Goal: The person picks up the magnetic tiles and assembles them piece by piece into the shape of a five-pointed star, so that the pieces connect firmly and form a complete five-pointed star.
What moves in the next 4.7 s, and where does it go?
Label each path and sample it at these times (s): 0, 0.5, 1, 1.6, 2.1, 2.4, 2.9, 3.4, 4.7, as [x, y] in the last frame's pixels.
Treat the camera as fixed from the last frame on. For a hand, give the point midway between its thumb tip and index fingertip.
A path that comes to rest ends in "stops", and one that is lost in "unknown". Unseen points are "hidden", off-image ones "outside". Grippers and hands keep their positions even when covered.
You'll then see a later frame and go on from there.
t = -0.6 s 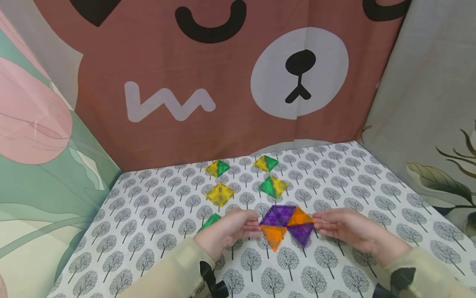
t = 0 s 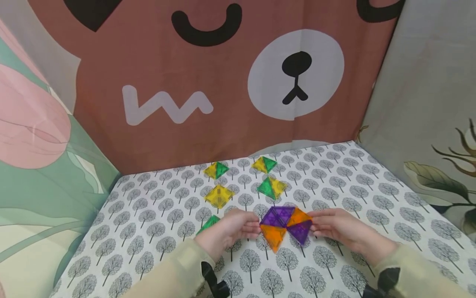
right hand: [312, 220] [310, 223] [312, 223] [312, 223] [311, 224] [310, 225] [309, 225] [308, 226] [305, 226]

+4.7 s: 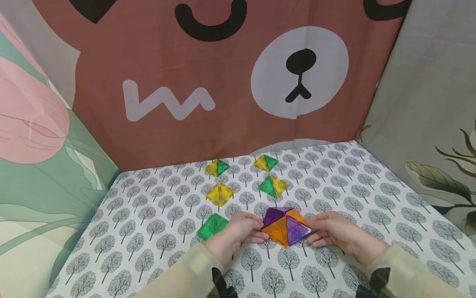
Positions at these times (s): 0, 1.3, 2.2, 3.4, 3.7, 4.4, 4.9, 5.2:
green magnetic tile pair: [213, 226] [213, 226] [213, 226] [215, 235] [217, 236] [240, 221] [274, 206] [280, 204]
left hand: [266, 225] [259, 224] [192, 226] [202, 235] [204, 236] [225, 219] [258, 202] [265, 202]
right hand: [306, 226] [312, 218] [244, 217] [236, 225] [237, 227] [259, 216] [291, 204] [296, 202]

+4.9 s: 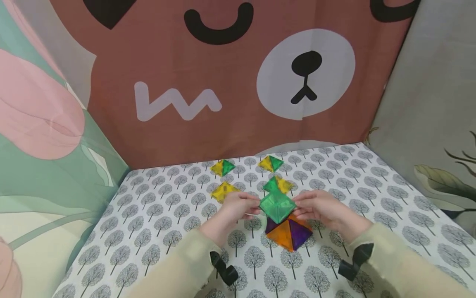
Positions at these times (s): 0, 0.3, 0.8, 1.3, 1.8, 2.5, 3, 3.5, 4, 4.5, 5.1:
green magnetic tile pair: [277, 205] [283, 204] [285, 196] [285, 199] [284, 201] [284, 203] [283, 205] [281, 206] [281, 206] [268, 215] [259, 227]
left hand: [262, 202] [269, 201] [270, 194] [272, 199] [272, 202] [272, 205] [272, 205] [271, 206] [270, 206] [256, 220] [245, 232]
right hand: [294, 204] [300, 203] [303, 194] [301, 200] [300, 201] [298, 203] [298, 203] [311, 209] [321, 229] [318, 213] [305, 204]

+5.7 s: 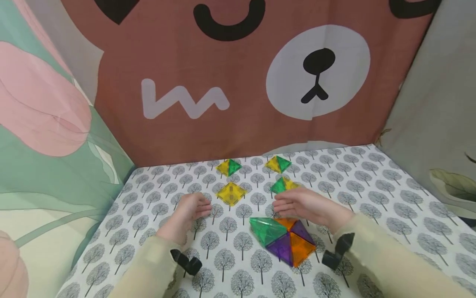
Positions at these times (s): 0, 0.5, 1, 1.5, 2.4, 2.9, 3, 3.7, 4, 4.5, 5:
yellow magnetic tile pair: [231, 194] [231, 194] [230, 194] [233, 198] [252, 193] [274, 198] [278, 201] [286, 212] [285, 214] [284, 217] [282, 218]
left hand: [207, 199] [208, 188] [211, 189] [219, 197] [240, 193] [260, 196] [264, 198] [273, 210] [273, 214] stops
right hand: [281, 197] [259, 181] [254, 185] [253, 189] [269, 187] [290, 195] [294, 197] [301, 209] [300, 211] [297, 214] [300, 216]

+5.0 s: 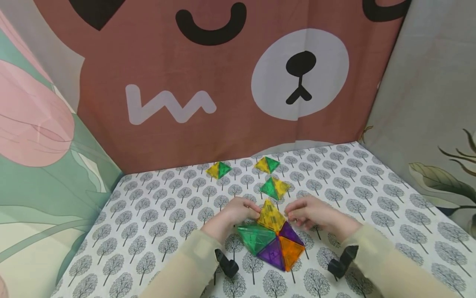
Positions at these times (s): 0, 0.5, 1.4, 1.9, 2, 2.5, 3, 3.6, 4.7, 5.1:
purple and orange magnetic tile assembly: [281, 245] [281, 245] [279, 237] stops
green magnetic tile pair: [255, 238] [255, 238] [258, 247] [266, 248] stops
yellow magnetic tile pair: [271, 217] [270, 216] [255, 221] [252, 227] stops
green and yellow magnetic tile pair: [275, 188] [275, 188] [275, 188] [275, 188] [275, 188] [275, 188] [264, 188] [261, 192] [268, 199] [270, 206]
left hand: [262, 215] [260, 214] [241, 229] [241, 238] [241, 236] [229, 196] [242, 185] [249, 192] [255, 197] [258, 204]
right hand: [289, 214] [310, 235] [313, 207] [307, 198] [307, 197] [307, 179] [285, 177] [281, 182] [282, 195] [286, 203]

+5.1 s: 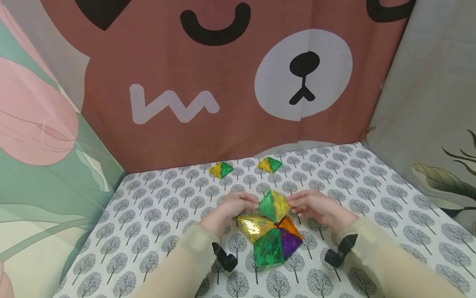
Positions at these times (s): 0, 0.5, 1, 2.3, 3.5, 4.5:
purple and orange magnetic tile assembly: [282, 235] [282, 235] [282, 235] [282, 235] [273, 219] [270, 217]
green magnetic tile pair: [269, 248] [269, 248] [269, 248] [269, 248] [284, 241] [284, 239]
yellow magnetic tile pair: [254, 227] [254, 227] [254, 227] [254, 227] [257, 239] [257, 242]
green and yellow magnetic tile pair: [274, 206] [274, 208] [274, 209] [272, 210] [250, 218] [246, 221]
left hand: [260, 204] [262, 209] [263, 210] [258, 212] [242, 231] [206, 184]
right hand: [289, 203] [288, 207] [288, 207] [313, 232] [297, 204] [260, 177]

